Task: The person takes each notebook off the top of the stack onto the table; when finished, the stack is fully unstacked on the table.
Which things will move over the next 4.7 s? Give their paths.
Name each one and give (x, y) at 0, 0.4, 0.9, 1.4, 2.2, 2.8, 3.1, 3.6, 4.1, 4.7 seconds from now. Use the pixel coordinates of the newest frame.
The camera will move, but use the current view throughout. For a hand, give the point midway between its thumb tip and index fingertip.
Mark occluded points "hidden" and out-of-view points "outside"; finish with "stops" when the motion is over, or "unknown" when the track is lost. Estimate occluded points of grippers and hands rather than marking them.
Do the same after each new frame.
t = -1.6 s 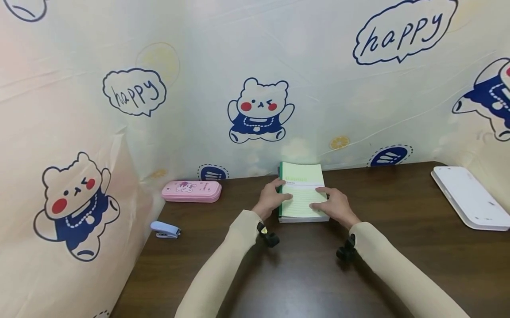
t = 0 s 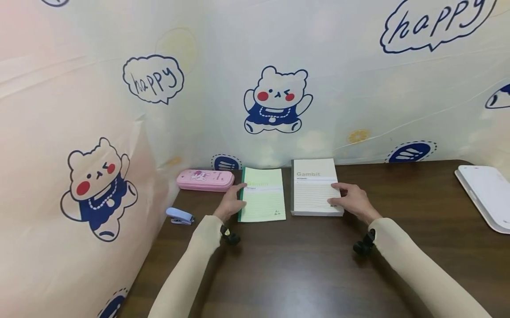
beige notebook: (316, 185) (316, 185) (316, 185) (320, 185) (344, 177) (380, 192) stops
left hand: (238, 194) (257, 189) (292, 188) (286, 186) stops
right hand: (324, 193) (324, 193) (324, 193) (330, 186) (359, 179) (391, 196) (385, 198) (323, 191) (325, 190) (329, 182)

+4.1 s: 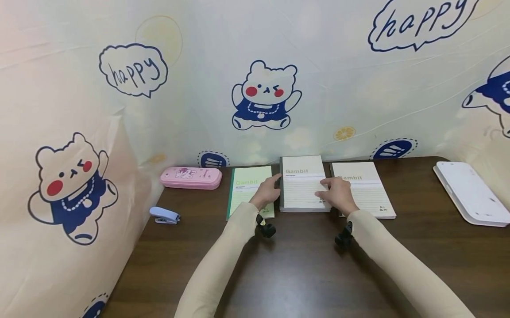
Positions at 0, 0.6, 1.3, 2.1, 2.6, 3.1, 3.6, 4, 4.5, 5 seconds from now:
beige notebook: (304, 182) (308, 180) (416, 183) (413, 188) stops
beige notebook: hidden hidden (305, 182) (305, 182) (305, 182) (306, 180) (304, 180) (270, 198) (255, 264) (252, 265)
left hand: (274, 182) (276, 185) (274, 184) (274, 184) (275, 184) (281, 175) (279, 177) (243, 197) (227, 264) (226, 254)
right hand: (313, 187) (317, 179) (425, 190) (364, 179) (310, 191) stops

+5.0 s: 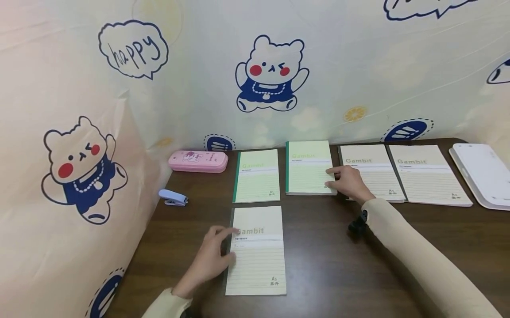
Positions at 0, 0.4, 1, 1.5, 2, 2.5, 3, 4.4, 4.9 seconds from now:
green notebook: (310, 166) (310, 166) (311, 167) (313, 168) (321, 164) (340, 233) (326, 244) stops
green notebook: hidden hidden hidden hidden (298, 169) (298, 169) (298, 169) (312, 167) (317, 161)
left hand: (231, 237) (277, 170) (287, 170) (281, 168) stops
right hand: (320, 177) (319, 179) (319, 176) (323, 169) (334, 165) (355, 231) (339, 248) (319, 167) (328, 161)

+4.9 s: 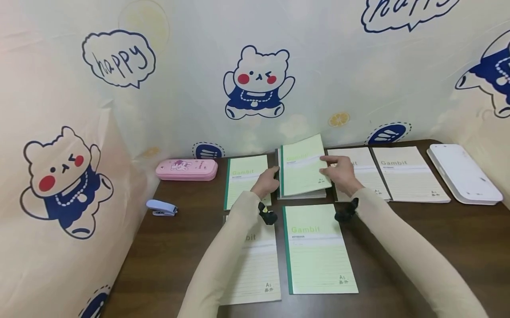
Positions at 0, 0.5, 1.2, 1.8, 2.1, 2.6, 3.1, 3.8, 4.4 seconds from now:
green notebook: (305, 165) (392, 212) (387, 244) stops
beige notebook: (304, 194) (304, 194) (304, 194) (304, 194) (304, 194) (302, 168) (341, 161) (432, 218) (475, 245)
right hand: (316, 165) (409, 210) (401, 252) (313, 178) (304, 178) (307, 176) (320, 163) unknown

